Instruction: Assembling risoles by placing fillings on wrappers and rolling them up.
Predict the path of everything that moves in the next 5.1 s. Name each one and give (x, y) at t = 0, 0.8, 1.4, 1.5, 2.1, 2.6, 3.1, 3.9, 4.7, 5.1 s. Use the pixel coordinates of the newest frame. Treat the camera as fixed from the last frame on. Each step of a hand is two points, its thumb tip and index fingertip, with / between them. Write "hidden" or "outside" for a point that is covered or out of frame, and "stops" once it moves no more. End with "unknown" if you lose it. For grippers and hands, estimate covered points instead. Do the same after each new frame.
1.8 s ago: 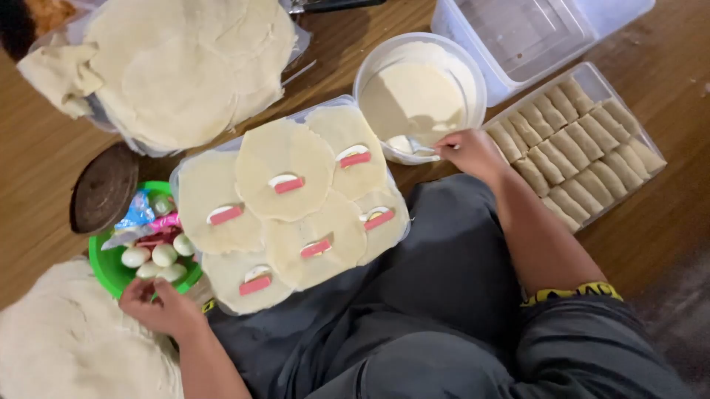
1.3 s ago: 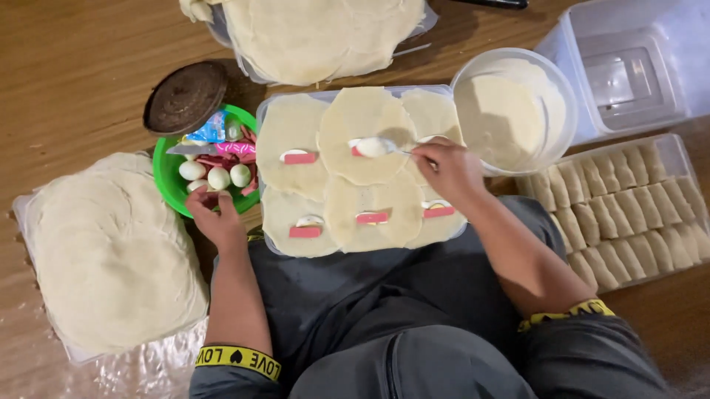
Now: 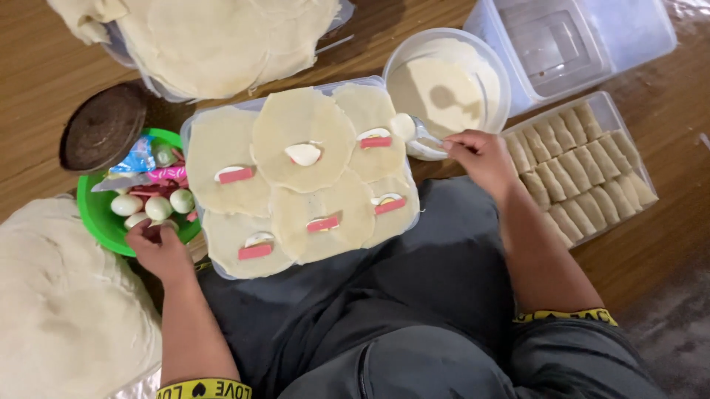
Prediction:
metal spoon: (428, 134) (439, 135) (448, 139) (450, 122) (445, 136) (405, 201) (459, 121) (419, 156) (458, 111) (450, 141)
left hand: (165, 226)/(148, 223) (162, 227)/(146, 223) (165, 231)/(148, 227) (164, 233)/(148, 229) (163, 231)/(148, 226) (162, 240)/(148, 237) (163, 235)/(146, 231) (164, 240)/(146, 239) (158, 238)/(143, 235) (162, 238)/(147, 233)
right hand: (452, 149)/(448, 144) (459, 126)/(454, 130) (472, 153)/(467, 146) (476, 126)/(473, 125) (465, 137)/(463, 136) (438, 203)/(432, 201) (475, 114)/(478, 116) (439, 169)/(436, 165) (476, 112)/(482, 108) (468, 135)/(467, 141)

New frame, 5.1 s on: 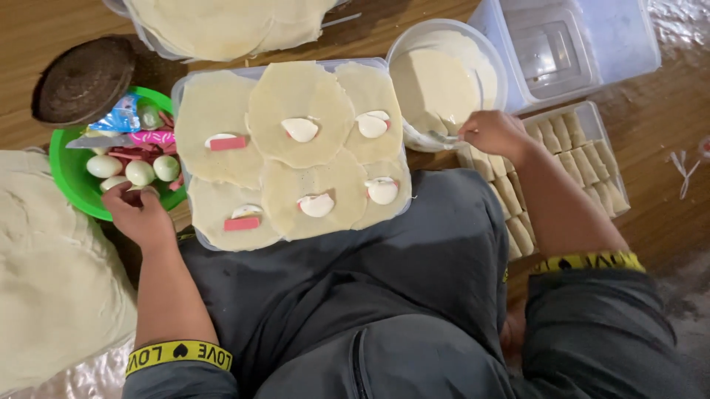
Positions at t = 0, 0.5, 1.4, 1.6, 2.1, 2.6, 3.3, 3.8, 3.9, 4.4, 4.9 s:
metal spoon: (449, 137) (377, 163) (471, 103) (472, 112) (440, 143) (236, 164) (451, 142) (420, 121) (405, 129) (403, 115) (339, 177)
left hand: (145, 192)/(130, 185) (136, 198)/(116, 191) (131, 205)/(114, 199) (137, 203)/(119, 196) (139, 200)/(122, 193) (135, 210)/(117, 205) (126, 203)/(89, 201) (127, 106)/(120, 96) (192, 114)/(184, 104) (270, 169)/(261, 158) (268, 158)/(261, 163)
right hand: (467, 133)/(465, 139) (396, 176)/(391, 171) (493, 110)/(496, 110) (486, 117)/(490, 119) (465, 155)/(458, 151) (264, 174)/(259, 173) (469, 137)/(474, 138) (437, 135)/(434, 130) (421, 141)/(417, 133) (419, 135)/(420, 131) (357, 184)/(352, 181)

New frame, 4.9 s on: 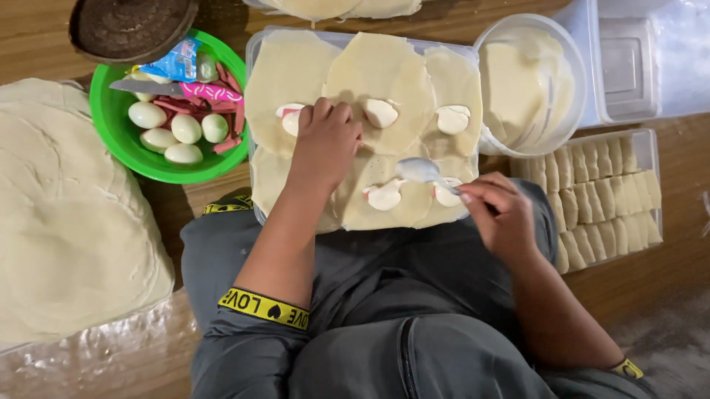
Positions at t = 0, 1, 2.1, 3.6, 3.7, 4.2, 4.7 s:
metal spoon: (438, 181) (417, 191) hidden (526, 156) stops
risole wrapper with filling: (378, 98) (379, 93) (383, 88) (402, 80) (400, 80) (398, 83) (399, 90)
left hand: (360, 140)/(353, 144) (356, 133)/(351, 141) (370, 119)/(363, 119) (382, 121)/(390, 110) (384, 117)/(388, 101) (383, 117)/(388, 102) (390, 98)/(384, 91)
right hand: (464, 195)/(459, 190) (451, 207)/(449, 203) (494, 121)/(503, 106) (421, 108)/(419, 103) (411, 107)/(411, 104) (404, 122)/(406, 100) (414, 117)/(420, 92)

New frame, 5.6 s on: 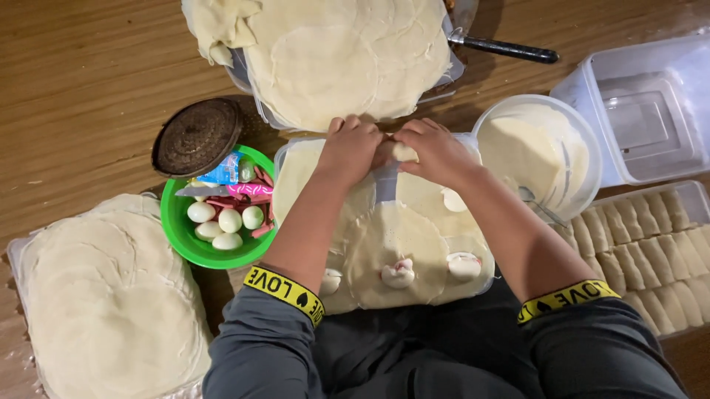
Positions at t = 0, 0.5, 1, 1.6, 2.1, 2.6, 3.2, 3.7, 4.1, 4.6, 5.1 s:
risole wrapper with filling: (396, 151) (396, 145) (409, 151) (528, 277) (625, 266) (577, 234) hidden hidden hidden hidden hidden
risole wrapper with filling: (396, 257) (396, 257) (396, 257) (396, 257) (396, 257) (396, 257) (370, 254) (365, 248) (368, 246) (368, 242) (378, 237)
left hand: (384, 149)/(373, 148) (382, 148)/(382, 136) (410, 180)/(407, 151) (539, 329)/(535, 273) (478, 362)/(478, 323) (383, 318)/(379, 297) (366, 308)/(360, 297) (368, 293)/(359, 294) (368, 290)/(358, 288) (357, 268)/(355, 267) (350, 286)/(342, 283)
right hand: (404, 167)/(399, 143) (414, 152)/(410, 137) (414, 161)/(417, 124) (526, 328)/(567, 278) (611, 280)/(616, 259) (594, 238)/(597, 237) (391, 310)/(395, 296) (375, 299)/(385, 294) (382, 296)/(387, 290) (373, 286)/(370, 272) (373, 282)/(368, 276)

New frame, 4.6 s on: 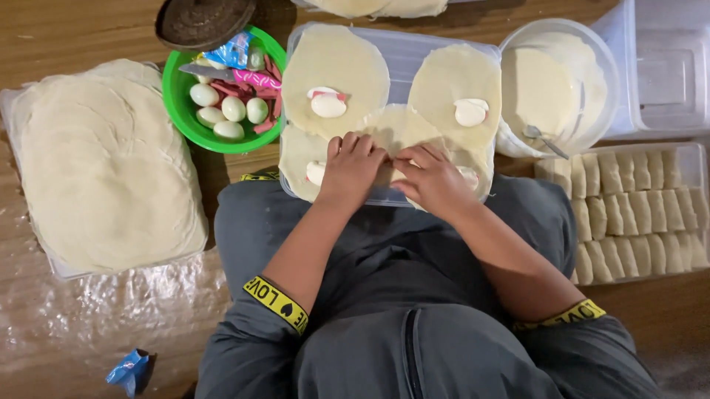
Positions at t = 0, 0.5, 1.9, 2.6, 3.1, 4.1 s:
risole wrapper with filling: (394, 144) (406, 139) (405, 148) (413, 157) (416, 137) (443, 113)
left hand: (381, 162)/(378, 160) (371, 176)/(363, 170) (398, 180)/(397, 164) (401, 173)/(395, 154) (407, 144)/(407, 143) (429, 141)/(447, 113)
right hand: (394, 179)/(394, 164) (396, 173)/(391, 167) (408, 184)/(409, 164) (428, 172)/(430, 158) (433, 161)/(430, 141) (452, 116)/(464, 81)

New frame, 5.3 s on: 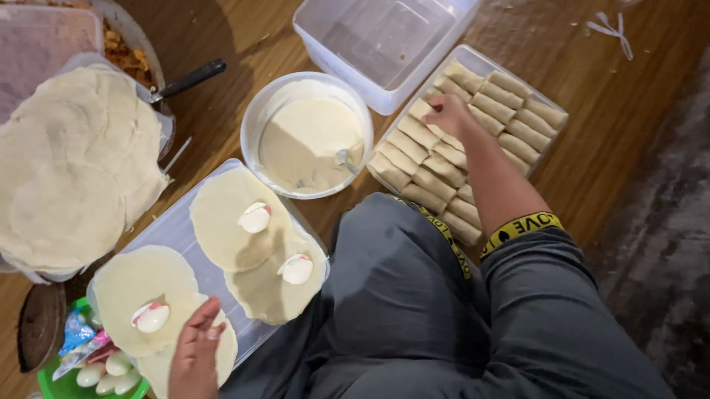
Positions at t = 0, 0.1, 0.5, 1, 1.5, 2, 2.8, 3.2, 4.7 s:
risole wrapper with filling: (144, 301) (144, 301) (144, 301) (119, 284) (109, 284) (103, 284) (112, 279) (118, 278) (108, 267)
left hand: (214, 331)/(213, 308) (182, 330)/(183, 311) (74, 330)/(67, 330) (121, 343)/(111, 345) (82, 332)/(75, 331) (69, 334)/(69, 339) (124, 321)/(96, 308) (105, 317)/(98, 306) (80, 291)/(73, 287)
right hand: (428, 122)/(431, 108) (429, 121)/(433, 110) (310, 139)/(296, 124) (130, 337)/(129, 334) (82, 306)/(79, 304) (98, 330)/(73, 327) (99, 316)/(93, 320) (104, 315)/(86, 304) (82, 288)/(78, 281)

